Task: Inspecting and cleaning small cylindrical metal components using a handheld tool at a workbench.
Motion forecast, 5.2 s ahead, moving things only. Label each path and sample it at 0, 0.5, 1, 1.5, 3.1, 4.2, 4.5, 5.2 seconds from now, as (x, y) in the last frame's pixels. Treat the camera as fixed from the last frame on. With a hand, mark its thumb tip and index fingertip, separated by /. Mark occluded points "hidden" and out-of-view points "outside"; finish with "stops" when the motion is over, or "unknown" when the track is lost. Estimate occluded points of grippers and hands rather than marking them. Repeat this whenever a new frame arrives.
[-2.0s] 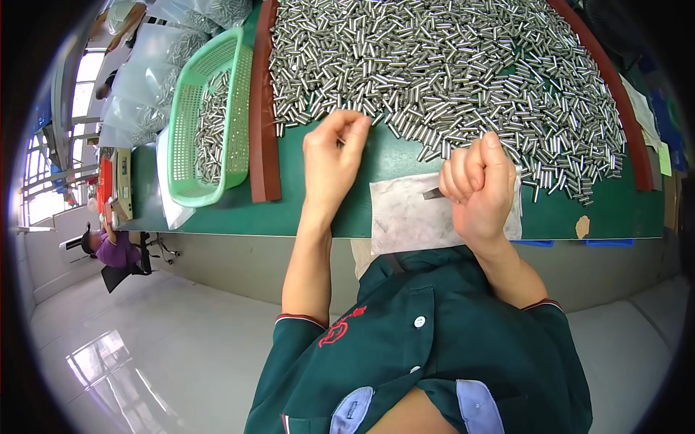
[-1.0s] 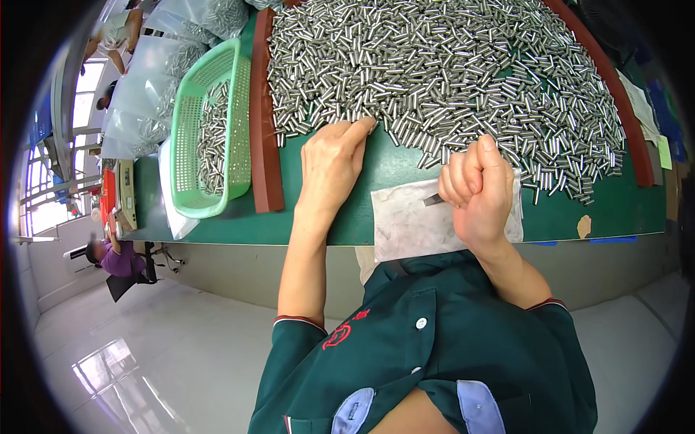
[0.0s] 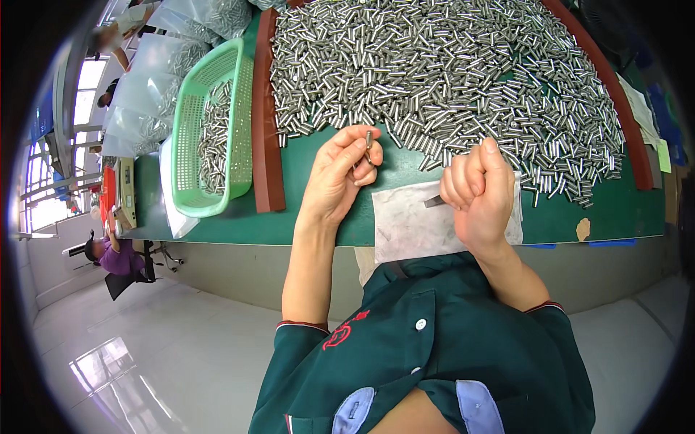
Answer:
small steel cylinder: (369, 140) (397, 173) (414, 203) (413, 203) hidden hidden hidden hidden
left hand: (362, 141)/(375, 133) (389, 178)/(391, 178) (405, 210)/(399, 210) (403, 209)/(398, 209) (383, 150)/(385, 144) (369, 155)/(386, 139) (333, 130)/(388, 133) unknown

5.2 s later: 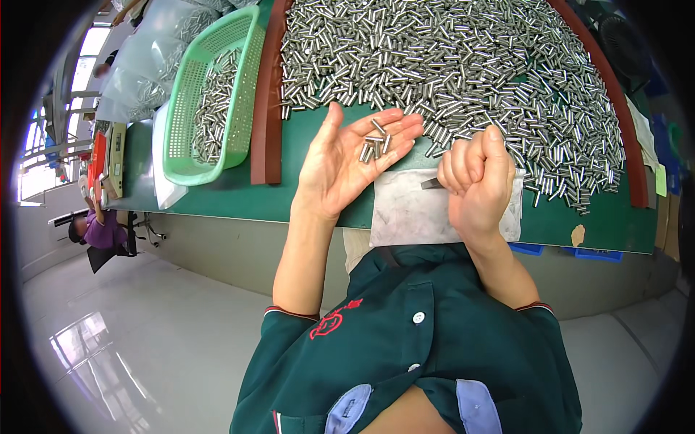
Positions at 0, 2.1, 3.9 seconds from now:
handful of small steel cylinders: hidden (393, 123) (349, 118)

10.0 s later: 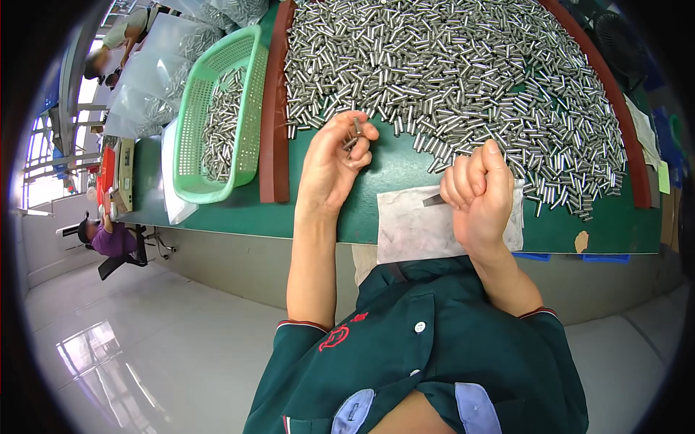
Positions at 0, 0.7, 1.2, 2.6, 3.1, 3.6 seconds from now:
handful of small steel cylinders: (353, 137) (351, 127) (349, 120) hidden (362, 124) hidden
left hand: (347, 121)/(359, 121) (378, 128)/(371, 127) (342, 118)/(345, 105) (385, 130)/(379, 130) (350, 121)/(366, 119) (392, 134)/(393, 127)

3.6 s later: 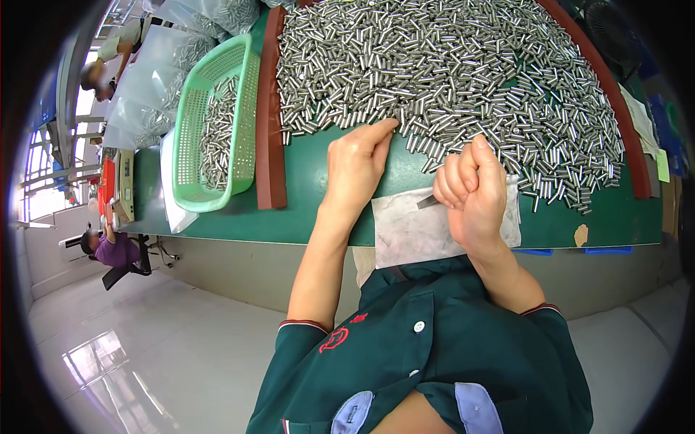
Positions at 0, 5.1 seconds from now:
left hand: (386, 135)/(386, 128) (338, 112)/(352, 118)

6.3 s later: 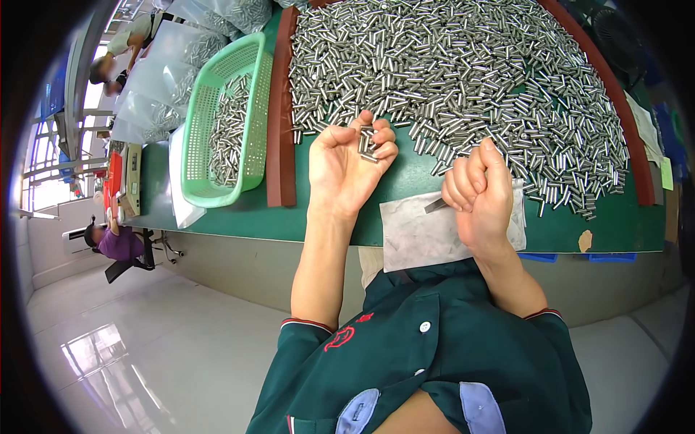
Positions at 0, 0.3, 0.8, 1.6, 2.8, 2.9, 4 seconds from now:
metal scraper blade with wrapped handle: (434, 206) (434, 207) (464, 191) (492, 172) (467, 203) (466, 204) (461, 201)
handful of small steel cylinders: (367, 144) (370, 141) (391, 149) (269, 127) hidden hidden hidden
left hand: (349, 134)/(362, 118) (357, 141)/(364, 114) (342, 108)/(394, 116) (223, 117)/(249, 103) (417, 211)/(419, 205) (420, 212)/(422, 206) (427, 211)/(427, 207)
right hand: (487, 141)/(481, 188) (487, 142)/(481, 189) (418, 176)/(435, 179) (437, 172)/(443, 149) (511, 146)/(483, 178) (515, 147)/(488, 182) (521, 144)/(505, 189)

